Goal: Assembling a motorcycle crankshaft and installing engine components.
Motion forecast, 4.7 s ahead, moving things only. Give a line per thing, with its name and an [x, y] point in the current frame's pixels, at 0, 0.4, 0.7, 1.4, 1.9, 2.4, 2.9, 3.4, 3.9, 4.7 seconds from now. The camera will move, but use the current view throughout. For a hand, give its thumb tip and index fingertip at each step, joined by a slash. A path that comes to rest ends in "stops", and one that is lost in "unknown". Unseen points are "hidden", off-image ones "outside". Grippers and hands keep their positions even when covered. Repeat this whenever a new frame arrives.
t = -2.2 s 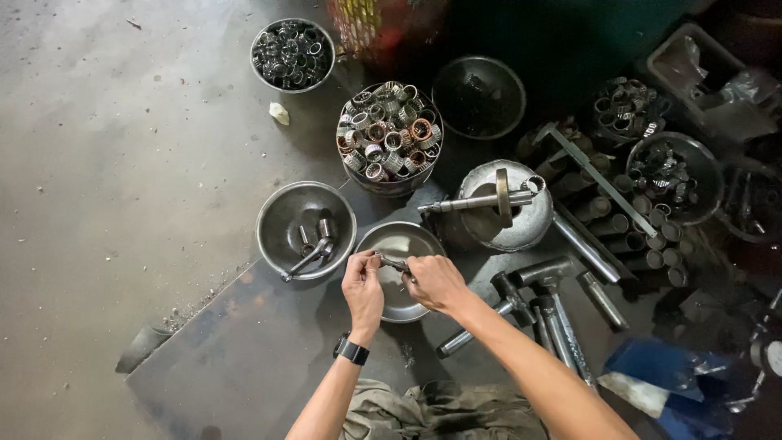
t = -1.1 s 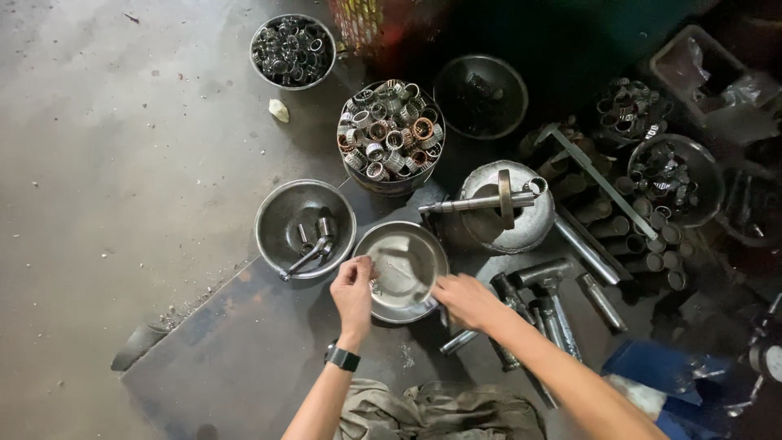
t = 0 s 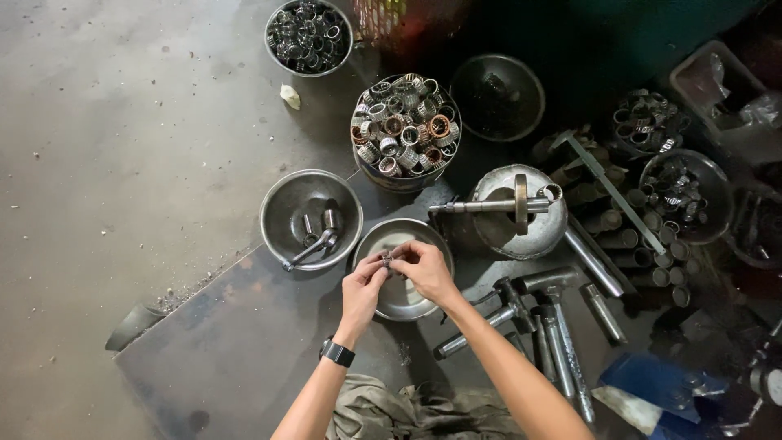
small metal needle bearing cage: [386, 260] [364, 260] [353, 262] [371, 259] [359, 262] [360, 263] [369, 267] stops
left hand: [384, 270]/[389, 260] [361, 270]/[367, 260] [349, 271]/[354, 260] [371, 272]/[375, 263] [355, 272]/[362, 263] [357, 273]/[362, 266] [370, 278]/[372, 268] stops
right hand: [393, 262]/[392, 259] [383, 271]/[389, 262] [373, 282]/[374, 275] [377, 263]/[377, 259] [379, 287]/[378, 280] [378, 289]/[380, 288] [388, 265]/[384, 262] [381, 268]/[382, 265] [385, 287]/[388, 281] [386, 273]/[388, 270]

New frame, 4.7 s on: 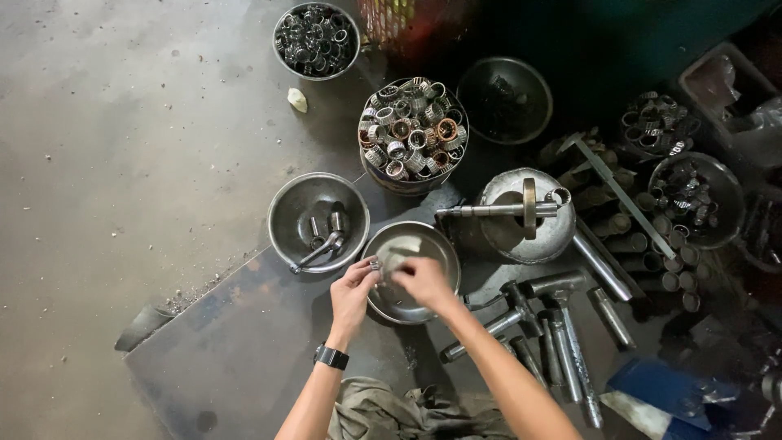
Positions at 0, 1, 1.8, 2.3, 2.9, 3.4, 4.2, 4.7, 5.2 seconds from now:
small metal needle bearing cage: [375, 263] [389, 269] [381, 265] [382, 266] [403, 269] [399, 272] [390, 261] stops
dark metal pliers: [474, 304] [474, 304] [474, 304] [474, 304] [474, 304] [475, 305] [439, 280] [419, 270] [418, 272]
left hand: [375, 275]/[378, 266] [392, 285]/[392, 274] [382, 276]/[382, 264] [383, 276]/[384, 262] [402, 287]/[406, 274] [399, 284]/[402, 271] [383, 263]/[393, 259] [389, 264]/[396, 255] [391, 263]/[396, 259]
right hand: [393, 275]/[395, 272] [394, 272]/[396, 270] [407, 297]/[411, 295] [405, 281]/[408, 278] [409, 275]/[412, 269] [497, 317]/[483, 301] [430, 289]/[435, 301] [422, 281]/[431, 278] [422, 283]/[435, 285]

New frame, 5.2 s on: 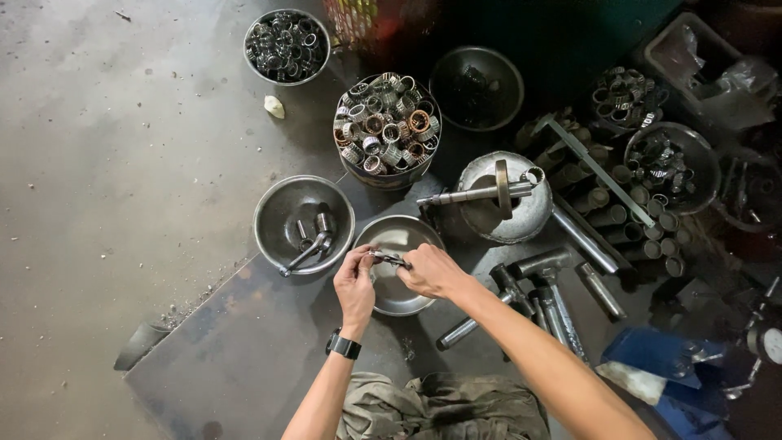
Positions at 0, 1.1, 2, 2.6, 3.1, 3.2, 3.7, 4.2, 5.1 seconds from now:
small metal needle bearing cage: [371, 253] [369, 252] [361, 251] [350, 255] [346, 255] [349, 258] [361, 255] [360, 258] [356, 260]
dark metal pliers: [397, 262] [395, 263] [414, 277] [458, 283] stops
left hand: [368, 255]/[373, 251] [366, 252]/[369, 253] [355, 249]/[364, 249] [343, 256]/[354, 254] [342, 266]/[347, 255] [347, 268]/[353, 257] [359, 270]/[362, 259] stops
right hand: [399, 271]/[413, 273] [396, 272]/[409, 270] [429, 286]/[430, 276] [395, 275]/[394, 258] [368, 282]/[371, 272] [372, 275]/[376, 267] [368, 262]/[369, 256] [378, 253]/[380, 247] [380, 272]/[386, 267]

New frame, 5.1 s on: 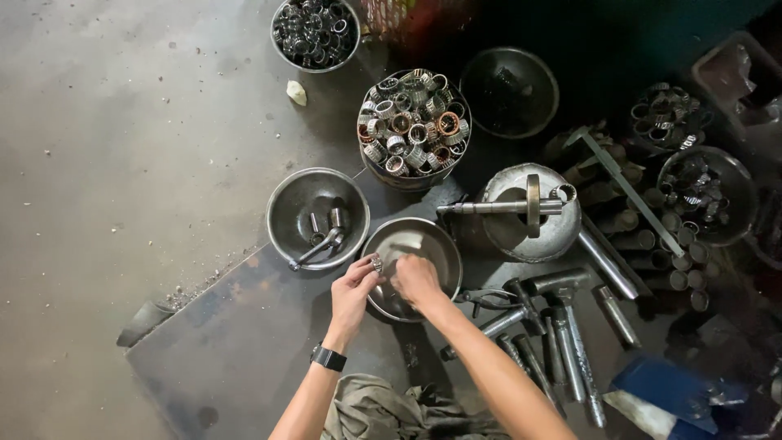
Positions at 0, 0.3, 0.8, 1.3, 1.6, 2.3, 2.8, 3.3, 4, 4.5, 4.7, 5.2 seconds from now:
small metal needle bearing cage: [376, 263] [383, 261] [387, 264] [381, 261] [383, 264] [372, 257] [377, 262] [390, 265] [399, 263] stops
dark metal pliers: [477, 296] [477, 296] [477, 296] [477, 296] [477, 296] [477, 296] [477, 296] [477, 296] [497, 297] [430, 275] [427, 272] [423, 271]
left hand: [374, 274]/[379, 263] [382, 273]/[386, 262] [385, 274]/[389, 265] [381, 272]/[384, 264] [383, 275]/[386, 265] [372, 268]/[375, 259] [379, 274]/[380, 262] [392, 279]/[394, 268] [390, 268]/[400, 267] [397, 266]/[404, 260] [396, 266]/[404, 261] [393, 264]/[397, 260]
right hand: [399, 275]/[405, 270] [404, 266]/[401, 261] [402, 263]/[403, 265] [414, 297]/[416, 290] [403, 262]/[409, 261] [395, 294]/[398, 282] [403, 266]/[402, 260] [399, 269]/[403, 266] [493, 319]/[497, 304] [432, 283]/[443, 272] [429, 283]/[442, 276] [425, 282]/[436, 281]

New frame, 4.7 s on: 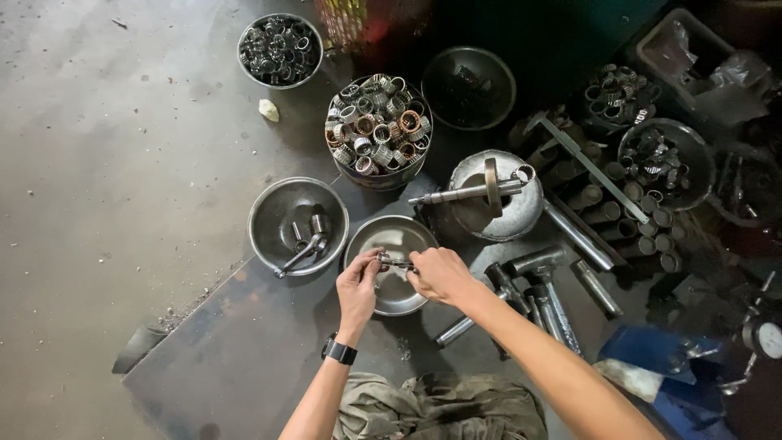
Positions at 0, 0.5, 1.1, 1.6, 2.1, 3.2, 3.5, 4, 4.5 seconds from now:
small metal needle bearing cage: [381, 258] [377, 255] [372, 255] [377, 258] [362, 254] [354, 253] [362, 255] [366, 257] [351, 258]
dark metal pliers: [404, 264] [400, 263] [397, 263] [401, 267] [467, 289] [458, 280] stops
left hand: [376, 261]/[383, 256] [371, 259]/[376, 255] [372, 255]/[372, 253] [377, 259]/[379, 264] [363, 259]/[367, 259] [357, 267]/[357, 254] [364, 266]/[364, 256] [362, 268]/[368, 261] [348, 266]/[354, 258]
right hand: [408, 274]/[420, 267] [404, 274]/[416, 272] [403, 272]/[415, 267] [406, 275]/[418, 271] [485, 290]/[478, 283] [379, 269]/[382, 263] [394, 264]/[393, 258] [372, 262]/[374, 255] [373, 287]/[378, 277]

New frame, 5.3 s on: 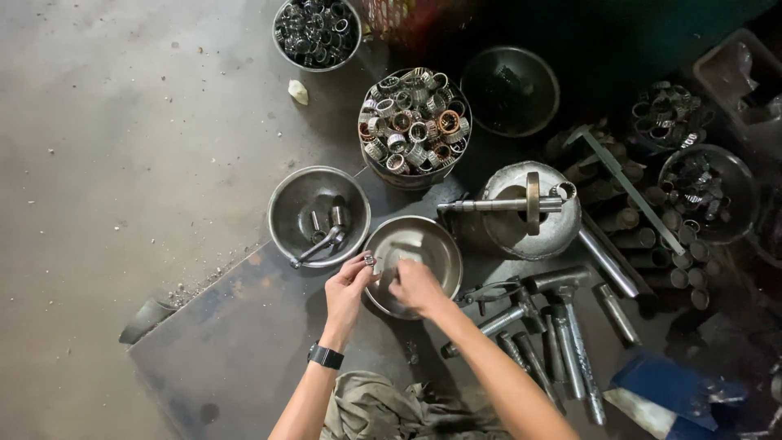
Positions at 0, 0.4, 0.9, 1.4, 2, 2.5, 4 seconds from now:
small metal needle bearing cage: [369, 259] [382, 264] [374, 259] [383, 260] [381, 258] [385, 259] [405, 262]
dark metal pliers: [481, 292] [481, 292] [481, 292] [481, 292] [481, 292] [481, 292] [454, 283]
left hand: [366, 270]/[372, 262] [381, 276]/[384, 268] [374, 269]/[377, 261] [384, 272]/[386, 263] [382, 269]/[383, 259] [385, 270]/[387, 261] [397, 265]/[406, 263]
right hand: [397, 285]/[401, 281] [388, 267]/[389, 264] [402, 295]/[405, 288] [402, 261]/[400, 258] [398, 280]/[405, 276] [406, 267]/[408, 263] [454, 297]/[463, 291]

